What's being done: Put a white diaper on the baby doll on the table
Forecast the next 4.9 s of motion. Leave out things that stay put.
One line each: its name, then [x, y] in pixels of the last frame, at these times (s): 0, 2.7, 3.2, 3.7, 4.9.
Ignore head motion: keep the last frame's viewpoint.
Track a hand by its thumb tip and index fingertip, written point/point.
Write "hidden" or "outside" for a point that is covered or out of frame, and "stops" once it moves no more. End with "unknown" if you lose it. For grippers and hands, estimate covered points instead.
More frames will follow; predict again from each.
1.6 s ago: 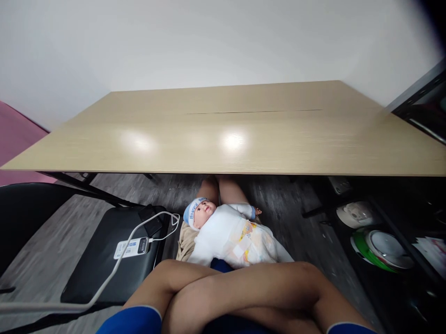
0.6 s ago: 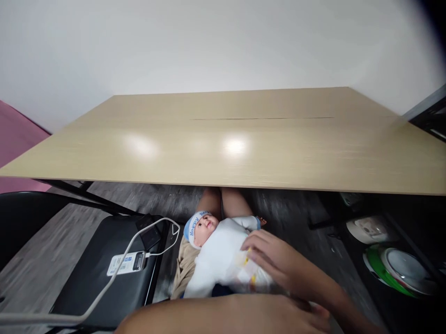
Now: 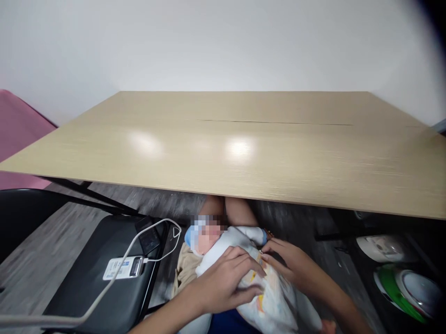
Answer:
baby doll in white outfit: [236, 260] [237, 260] [226, 270] [227, 271] [303, 332]
white diaper: [270, 295] outside [297, 297] [264, 257] [264, 257]
left hand: [264, 296]/[265, 277] [293, 279]/[288, 249] [279, 295]/[284, 265] [287, 323]/[291, 284] [218, 282]/[205, 239]
right hand: [263, 253]/[262, 258] outside/[304, 322] unknown

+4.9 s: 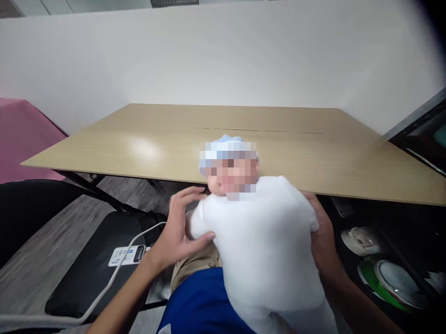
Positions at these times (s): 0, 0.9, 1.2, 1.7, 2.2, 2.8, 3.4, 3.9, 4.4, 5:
baby doll in white outfit: [265, 250] [252, 194] [251, 174] [243, 152] [238, 134] [238, 127] [238, 123] stops
left hand: [212, 230]/[204, 198] [219, 182]/[223, 162] [222, 164]/[214, 153] [219, 145]/[209, 143] [216, 131]/[207, 125] [207, 127]/[205, 120] [209, 127]/[207, 120] [229, 273]/[221, 263] [232, 279]/[221, 272] [227, 273]/[222, 267]
right hand: [285, 211]/[284, 198] [289, 176]/[290, 171] [279, 167]/[284, 162] [268, 149]/[272, 142] [262, 133]/[265, 126] [263, 129]/[267, 124] [268, 136]/[275, 127] [260, 189]/[260, 187] [248, 216]/[247, 212] [250, 210]/[252, 208]

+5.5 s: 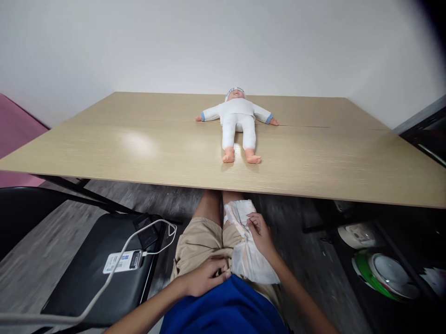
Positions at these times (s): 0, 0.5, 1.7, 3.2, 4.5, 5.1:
left hand: [232, 275]/[224, 278] [234, 281]/[226, 279] [232, 278]/[222, 262] [209, 282]/[202, 284] [197, 317]/[196, 310] [202, 252]/[197, 255]
right hand: [248, 220]/[248, 218] [243, 224]/[241, 224] [244, 223]/[242, 224] [281, 302]/[285, 312] [262, 299]/[259, 302] [254, 263]/[253, 268]

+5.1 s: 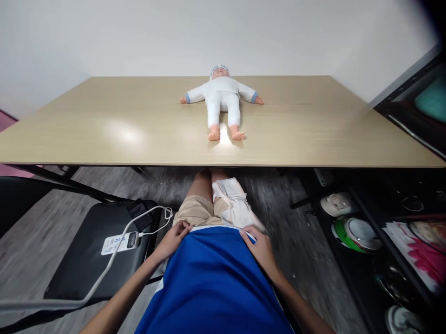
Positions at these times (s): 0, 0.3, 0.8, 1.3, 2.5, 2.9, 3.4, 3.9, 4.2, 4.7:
white diaper: [235, 204] [235, 204] [235, 204] [235, 204] [244, 183] [228, 181] [226, 184] [225, 168] stops
left hand: [193, 225]/[189, 230] [190, 218]/[187, 224] [173, 255]/[172, 262] [162, 245]/[161, 257] [239, 211]/[238, 198] [223, 178]/[218, 182] [225, 185]/[220, 192] [201, 151]/[205, 150] [205, 129]/[222, 115] [230, 129]/[236, 129]
right hand: [241, 230]/[241, 236] [240, 227]/[240, 233] [256, 249]/[262, 259] [275, 244]/[276, 255] unknown

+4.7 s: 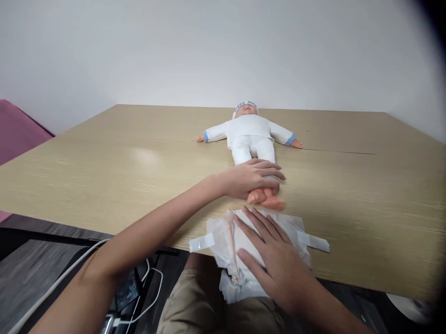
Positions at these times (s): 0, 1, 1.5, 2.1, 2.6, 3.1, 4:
baby doll in white outfit: [251, 139] [254, 121] [244, 123] [253, 138] [250, 141] [250, 150] [250, 150]
white diaper: [252, 250] [250, 192] [249, 171] stops
left hand: [265, 193]/[274, 194] [284, 107]/[289, 96] [282, 138]/[287, 121] [232, 180]/[236, 171] [215, 184]/[236, 182] [216, 183]/[235, 184] [240, 190]/[239, 168]

